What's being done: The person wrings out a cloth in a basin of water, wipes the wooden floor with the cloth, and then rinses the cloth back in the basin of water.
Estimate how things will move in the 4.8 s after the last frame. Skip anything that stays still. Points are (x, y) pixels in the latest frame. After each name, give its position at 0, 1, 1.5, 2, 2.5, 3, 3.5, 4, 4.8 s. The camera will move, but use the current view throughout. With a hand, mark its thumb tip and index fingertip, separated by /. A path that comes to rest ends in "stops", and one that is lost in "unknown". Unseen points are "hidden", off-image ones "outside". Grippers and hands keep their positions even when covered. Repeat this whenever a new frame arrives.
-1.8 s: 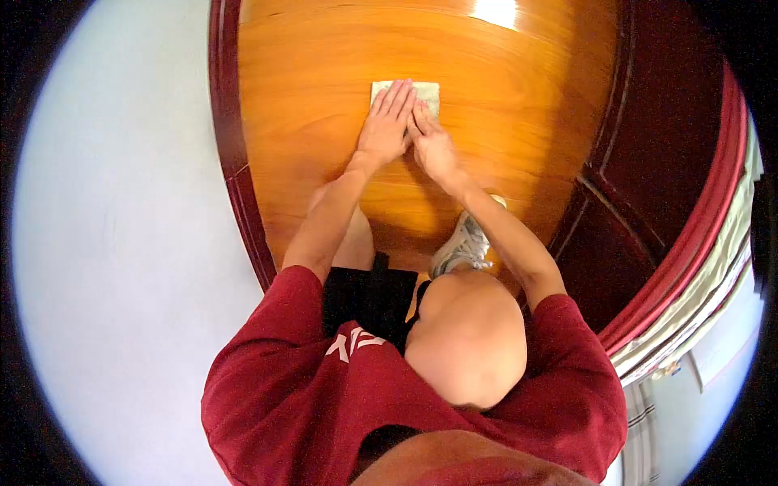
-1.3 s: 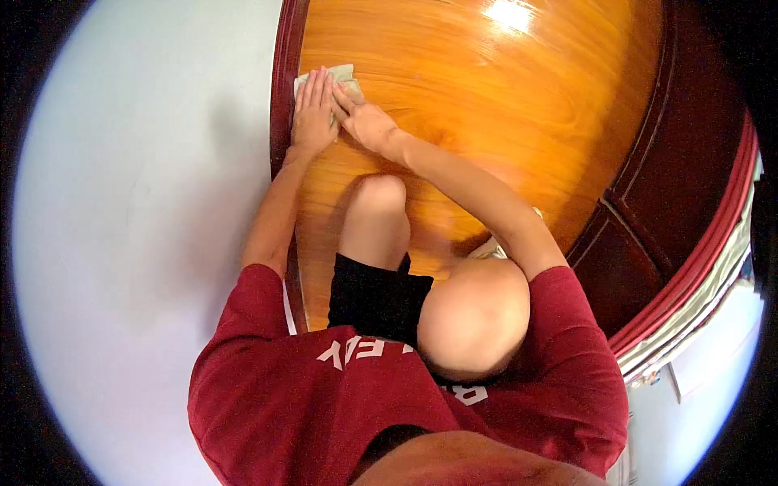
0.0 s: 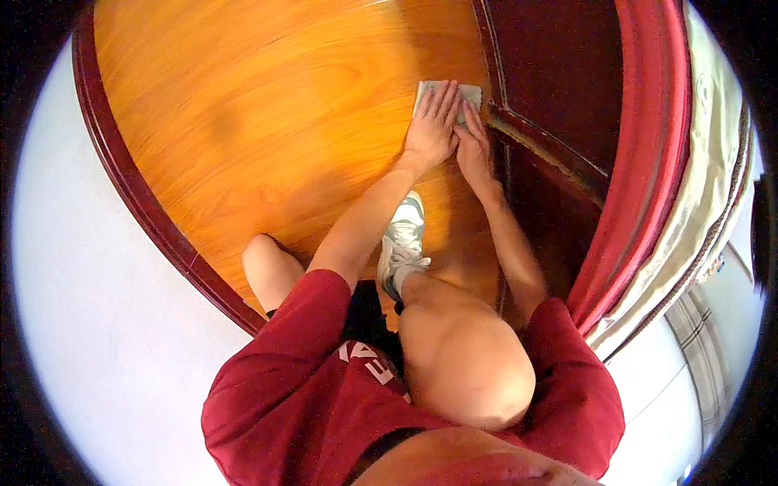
pale green folded cloth: (447, 106) (217, 136) (205, 172) (213, 203) (243, 180) (343, 167) (403, 67) (460, 89) (408, 129)
left hand: (455, 133)/(456, 93) (237, 146)/(209, 117) (228, 178)/(198, 158) (231, 206)/(205, 190) (260, 188)/(237, 167) (359, 181)/(342, 150) (417, 89)/(414, 52) (464, 111)/(469, 76) (416, 151)/(416, 115)
right hand: (458, 134)/(450, 117) (238, 151)/(216, 135) (227, 177)/(208, 165) (240, 209)/(218, 201) (267, 190)/(253, 179) (372, 188)/(347, 174) (430, 101)/(410, 79) (462, 113)/(460, 89) (426, 164)/(411, 138)

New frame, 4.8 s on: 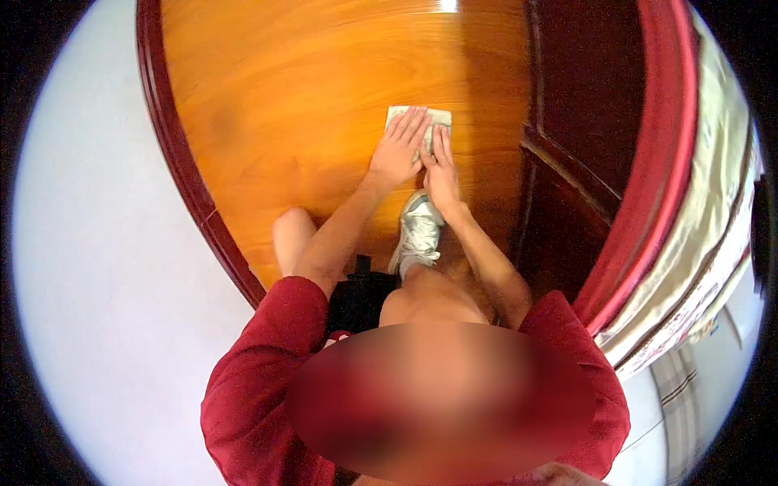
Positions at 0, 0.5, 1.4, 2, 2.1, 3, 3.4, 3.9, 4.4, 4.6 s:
pale green folded cloth: (418, 131) (302, 162) (370, 145) (312, 209) (308, 209) (492, 175) (520, 181) (514, 181) (370, 191) (324, 204)
left hand: (423, 153)/(427, 117) (315, 178)/(301, 148) (381, 163)/(372, 130) (330, 216)/(307, 198) (323, 215)/(301, 198) (493, 189)/(502, 164) (518, 194)/(530, 170) (512, 195)/(524, 173) (378, 204)/(371, 176) (334, 214)/(321, 191)
right hand: (430, 168)/(420, 139) (331, 182)/(309, 168) (395, 171)/(385, 157) (359, 209)/(343, 199) (369, 207)/(351, 197) (493, 192)/(501, 173) unknown

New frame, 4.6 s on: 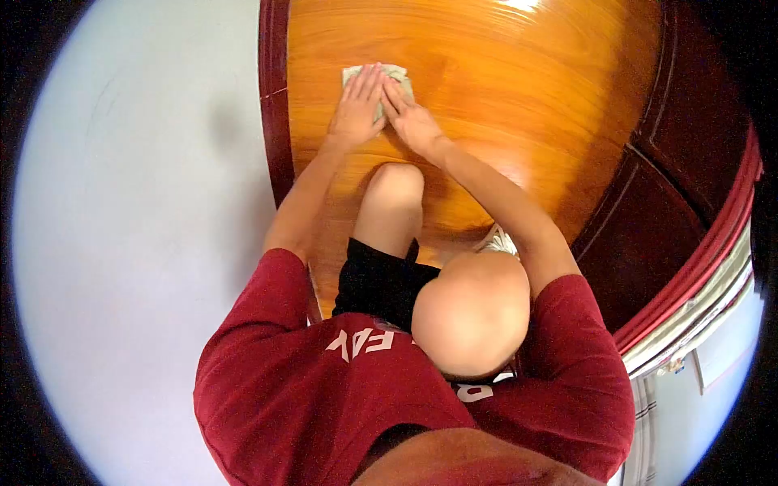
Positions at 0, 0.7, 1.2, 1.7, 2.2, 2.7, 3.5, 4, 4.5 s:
pale green folded cloth: (377, 91) (364, 71) (510, 98) (599, 140) (555, 107) (364, 74) (443, 109) (475, 119) (457, 51)
right hand: (396, 115)/(386, 89) (383, 101)/(373, 78) (518, 127)/(515, 104) (595, 160)/(605, 143) (553, 134)/(562, 108) (387, 100)/(371, 72) (458, 142)/(450, 120) (482, 160)/(475, 131) (463, 93)/(461, 60)

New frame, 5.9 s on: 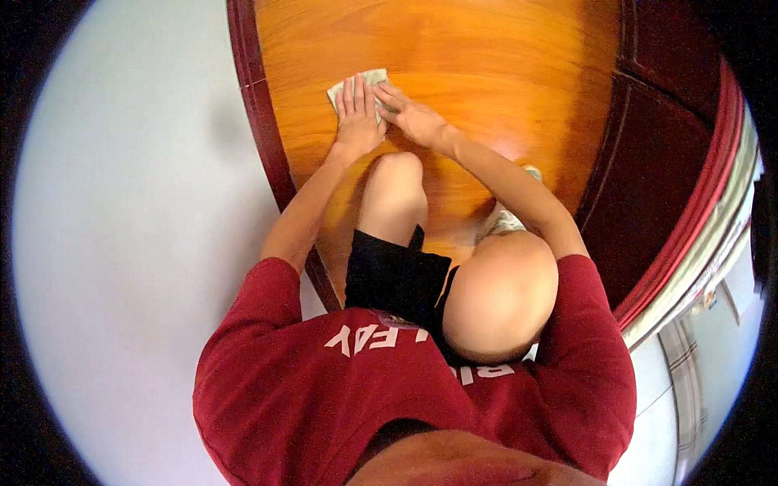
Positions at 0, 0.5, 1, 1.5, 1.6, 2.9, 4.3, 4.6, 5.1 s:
pale green folded cloth: (361, 100) (347, 96) (340, 107) (192, 184) (180, 182) (209, 129) (148, 122) (195, 88) (235, 103)
right hand: (390, 122)/(376, 108) (375, 125)/(352, 105) (358, 132)/(348, 117) (207, 212)/(196, 196) (197, 211)/(186, 196) (230, 150)/(216, 140) (167, 129)/(155, 119) (211, 112)/(200, 96) (254, 133)/(242, 110)

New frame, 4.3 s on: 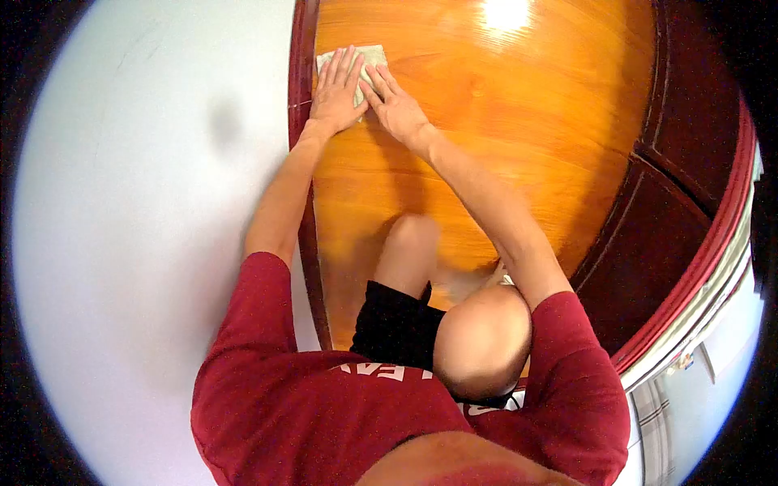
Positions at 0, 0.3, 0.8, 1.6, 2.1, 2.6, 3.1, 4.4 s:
pale green folded cloth: (353, 77) (452, 87) (486, 132) (550, 247) (562, 199) (507, 197) (339, 218) (425, 196)
left hand: (367, 92)/(362, 53) (454, 108)/(466, 74) (483, 153)/(501, 123) (543, 259)/(560, 248) (559, 213)/(574, 196) (505, 216)/(521, 190) (355, 227)/(337, 202) (431, 215)/(432, 184)
right hand: (379, 103)/(364, 80) (464, 126)/(458, 100) (488, 169)/(487, 141) (530, 269)/(545, 253) (551, 220)/(560, 203) (509, 229)/(508, 209) (416, 217)/(395, 206) (445, 219)/(435, 199)

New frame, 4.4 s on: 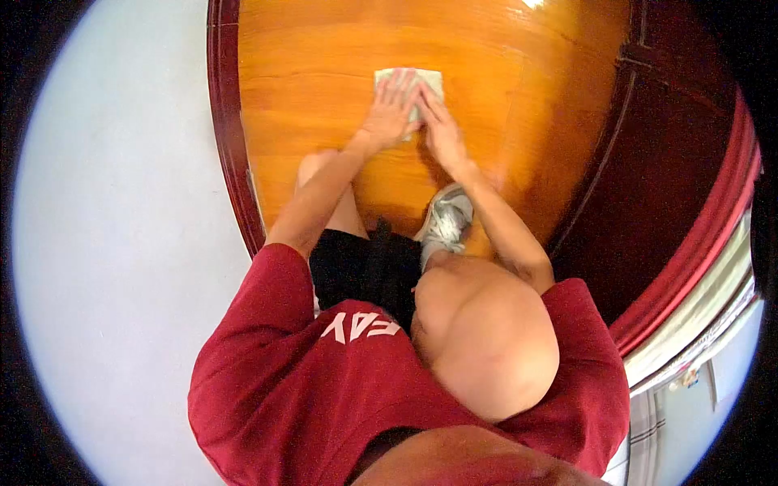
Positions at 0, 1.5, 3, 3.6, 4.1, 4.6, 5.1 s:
pale green folded cloth: (408, 97) (467, 44) (366, 70) (320, 64) (489, 83) (615, 176) (595, 142)
left hand: (419, 125)/(418, 86) (473, 70)/(484, 34) (375, 94)/(377, 51) (336, 84)/(331, 43) (495, 104)/(502, 67) (620, 185)/(626, 168) unknown
right hand: (432, 125)/(418, 96) (482, 76)/(477, 58) (386, 102)/(375, 78) (345, 86)/(331, 71) (503, 110)/(500, 88) (618, 193)/(622, 178) (600, 168)/(602, 149)

